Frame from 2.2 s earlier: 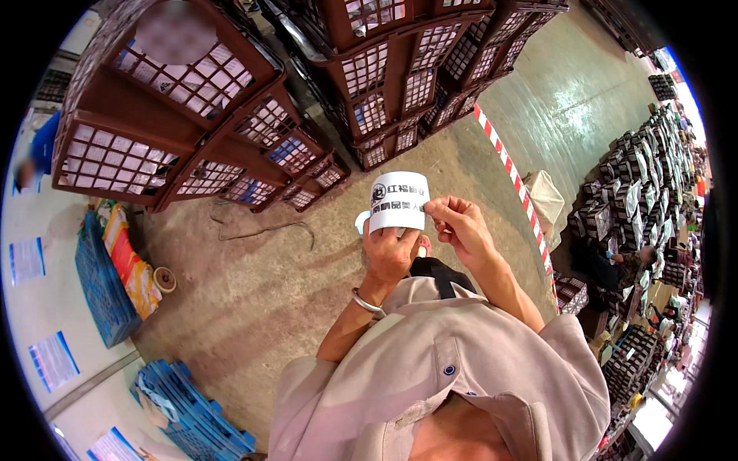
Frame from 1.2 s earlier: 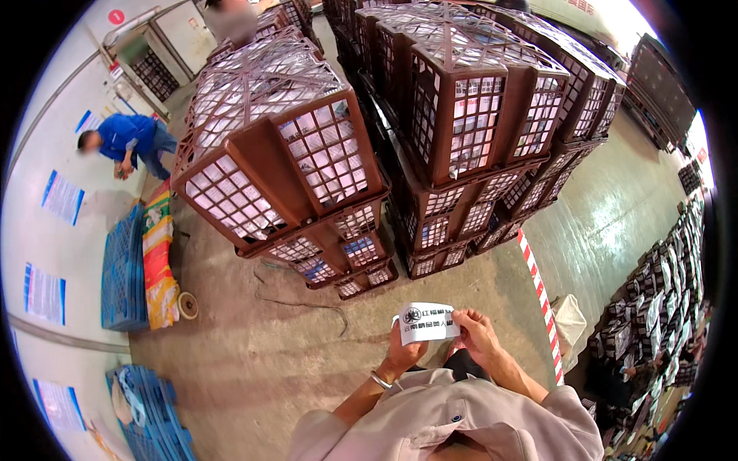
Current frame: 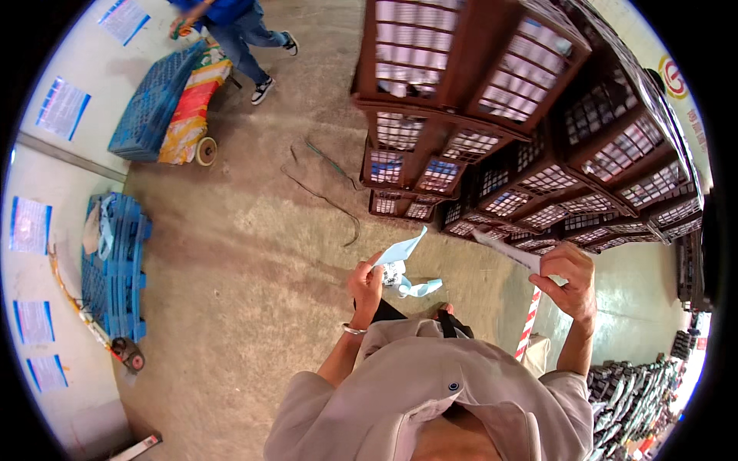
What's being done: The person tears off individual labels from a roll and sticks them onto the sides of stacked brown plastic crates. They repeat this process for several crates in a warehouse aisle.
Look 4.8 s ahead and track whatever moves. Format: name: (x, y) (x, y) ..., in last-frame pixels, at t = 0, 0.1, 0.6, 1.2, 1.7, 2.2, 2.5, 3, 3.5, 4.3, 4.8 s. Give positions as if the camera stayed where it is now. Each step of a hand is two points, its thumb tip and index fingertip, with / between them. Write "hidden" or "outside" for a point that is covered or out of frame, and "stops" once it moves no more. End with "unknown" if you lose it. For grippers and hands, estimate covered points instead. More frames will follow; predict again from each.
light blue label backing strip: (398, 263) (390, 258) (360, 241) (355, 231) (368, 245) (372, 236) (366, 210) (365, 161) (379, 276) (402, 295) (367, 279)
white printed label: (510, 251) (487, 246) (424, 203) (478, 132) (538, 93) (540, 83) (530, 74) (531, 80) stops
white printed label: hidden hidden hidden hidden hidden hidden hidden (377, 193) (422, 274) (427, 282) (387, 273)
left hand: (379, 269)/(379, 256) (373, 266)/(374, 256) (357, 243)/(359, 233) (336, 236)/(340, 230) (352, 251)/(356, 241) (355, 241)/(359, 231) (352, 223)/(357, 217) (359, 196)/(367, 187) (310, 214)/(340, 158) (407, 288)/(409, 289) (368, 280)/(373, 273)
right hand: (534, 278)/(548, 273) (516, 276)/(531, 270) (468, 239)/(473, 222) (524, 169)/(539, 164) (566, 106)/(569, 115) (535, 100)/(550, 98) (524, 92)/(514, 93) (402, 213)/(404, 195) (426, 272)/(420, 260) (418, 297)/(423, 289) (385, 285)/(385, 283)

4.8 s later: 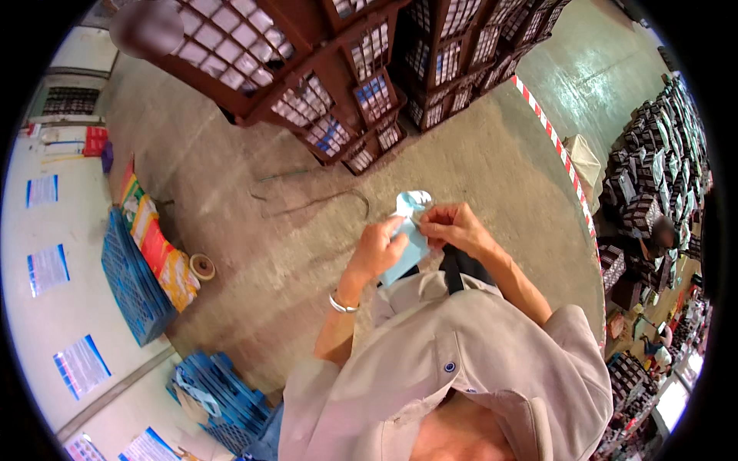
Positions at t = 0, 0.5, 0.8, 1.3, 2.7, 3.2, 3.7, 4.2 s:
light blue label backing strip: (406, 236) (395, 226) (402, 216) (365, 212) (345, 214) (341, 231) (405, 237) (400, 235)
white printed label: (415, 219) (417, 219) (441, 209) (470, 185) (375, 35) (372, 40) stops
white printed label: hidden hidden hidden hidden hidden (375, 220) (421, 232) (403, 211)
left hand: (407, 236)/(405, 226) (397, 227)/(394, 228) (400, 216)/(399, 219) (325, 230)/(326, 233) (320, 227)/(323, 229) (303, 231)/(310, 228) (396, 233)/(396, 228) (399, 234)/(396, 236)
right hand: (424, 227)/(422, 225) (428, 220)/(425, 223) (448, 210)/(446, 211) (488, 191)/(483, 189) (385, 46)/(394, 30) (380, 208)/(376, 215) (420, 218)/(412, 208) (409, 236)/(408, 228)

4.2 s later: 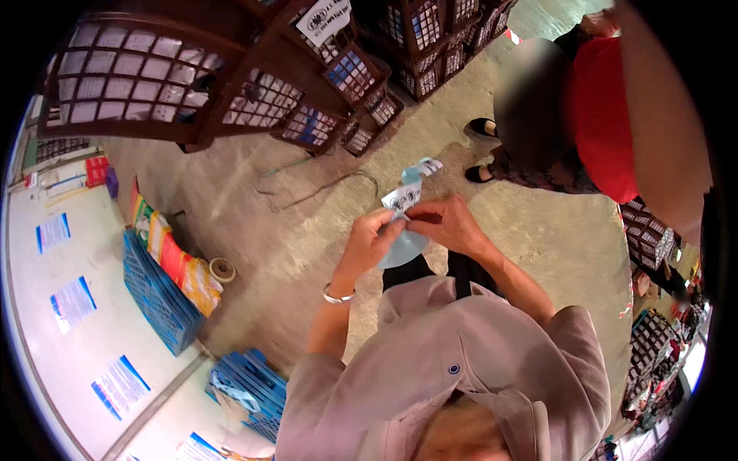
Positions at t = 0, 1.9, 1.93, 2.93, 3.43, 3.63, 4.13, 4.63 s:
light blue label backing strip: (402, 225) (342, 231) (342, 231) (368, 237) (379, 220) (386, 219) (378, 224) (389, 221)
white printed label: (401, 199) (354, 71) stops
white printed label: hidden hidden hidden (400, 239) (396, 210) (394, 202) (398, 226) (412, 223)
left hand: (401, 223)/(399, 226) (316, 251)/(319, 252) (316, 250)/(320, 251) (342, 248)/(349, 218) (383, 225)/(379, 223) (387, 224)/(385, 223) (390, 232)/(386, 227) (383, 222)/(384, 222)
right hand: (412, 225)/(411, 215) (358, 101)/(364, 83) (363, 97)/(369, 81) (399, 232)/(394, 229) (399, 225)/(402, 216) (398, 226)/(399, 220) (404, 230)/(402, 236) (415, 231)/(414, 232)

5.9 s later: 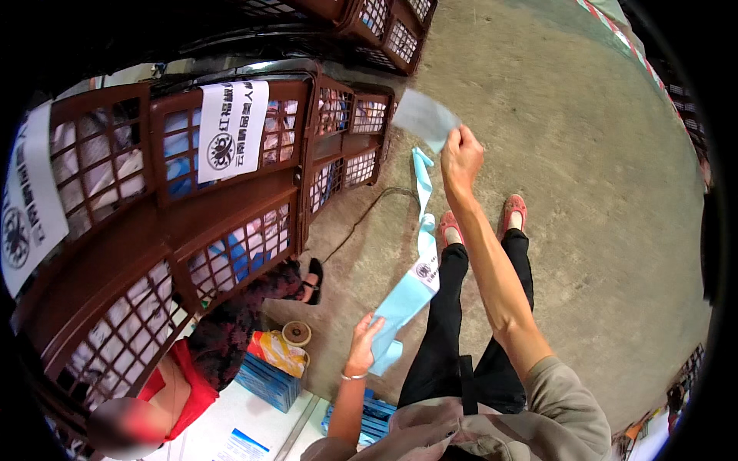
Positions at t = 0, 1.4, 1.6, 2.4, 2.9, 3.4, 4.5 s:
light blue label backing strip: (409, 294) (409, 285) (413, 302) (519, 268) (506, 276) (463, 281) (409, 214)
white printed label: (426, 119) (333, 113) stops
white printed label: (426, 271) (424, 251) (434, 279) (532, 242) (502, 260) (511, 259) (372, 114)
left hand: (382, 320)/(383, 314) (381, 311)/(383, 301) (379, 323)/(382, 315) (506, 283)/(503, 275) (513, 291)/(510, 283) (440, 296)/(443, 292) (389, 226)/(390, 222)
right hand: (459, 133)/(454, 127) (372, 191)/(360, 190) (428, 267)/(431, 270) (538, 289)/(539, 268) (526, 285)/(525, 282) (529, 248)/(529, 253) (366, 142)/(367, 124)

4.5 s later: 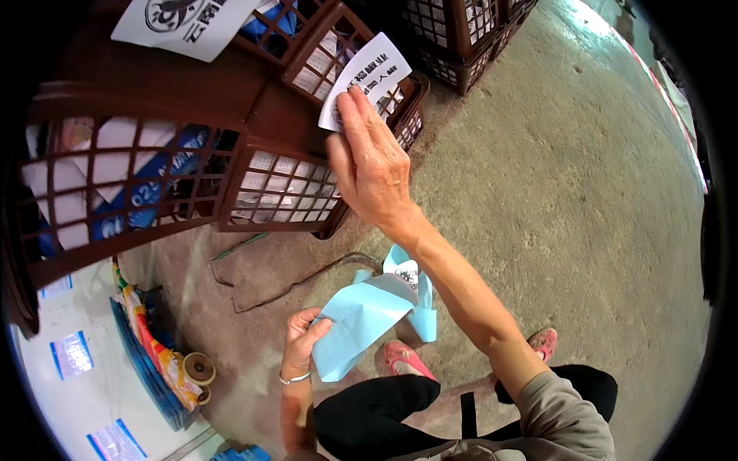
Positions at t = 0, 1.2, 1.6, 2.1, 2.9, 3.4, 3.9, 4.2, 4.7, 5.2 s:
light blue label backing strip: (369, 311) (405, 321) (448, 329) (439, 315) (382, 276) (383, 295) (387, 290) (386, 294) (403, 310) (453, 342)
white printed label: (364, 81) (347, 92) stops
white printed label: (404, 277) (466, 309) (492, 326) (461, 298) (521, 228) (469, 104) (399, 138) stops
white printed label: hidden hidden hidden hidden hidden (407, 276) (410, 266) (413, 270) (443, 289) (483, 341)
left hand: (326, 322)/(332, 315) (349, 323)/(358, 305) (454, 327)/(456, 302) (464, 306)/(462, 298) (340, 299)/(343, 289) (348, 327)/(351, 319) (352, 314)/(355, 308) (358, 312)/(362, 306) (364, 317)/(367, 305) (448, 337)/(458, 306)
right hand: (331, 141)/(345, 99) (462, 299)/(450, 298) (486, 313)/(475, 300) (475, 308)/(473, 295) (544, 247)/(539, 244) (479, 127)/(481, 114) (410, 157)/(401, 147) (422, 131)/(417, 127) (414, 263)/(409, 285) (494, 317)/(480, 309)

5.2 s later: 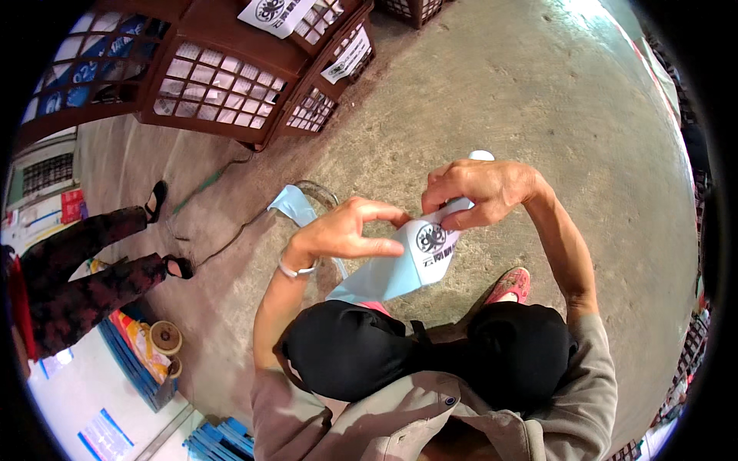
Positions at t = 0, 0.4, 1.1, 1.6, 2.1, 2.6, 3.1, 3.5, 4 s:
light blue label backing strip: (404, 259) (379, 215) (366, 182) (385, 123) (397, 127) (394, 119) (419, 107) (454, 109) (423, 143)
white printed label: (436, 244) (396, 183) (386, 131) (486, 88) (536, 1) outside outside outside outside
left hand: (397, 252)/(408, 219) (399, 193)/(400, 189) (376, 160)/(387, 157) (340, 150)/(351, 146) (363, 136)/(368, 139) (369, 123)/(373, 127) (397, 110)/(398, 110) (413, 119)/(425, 114) (322, 152)/(333, 148)
right hand: (452, 228)/(434, 219) (422, 201)/(427, 183) (414, 144)/(403, 146) (513, 103)/(511, 106) (549, 17)/(547, 12) outside outside (475, 99)/(427, 81) (494, 116)/(486, 123)

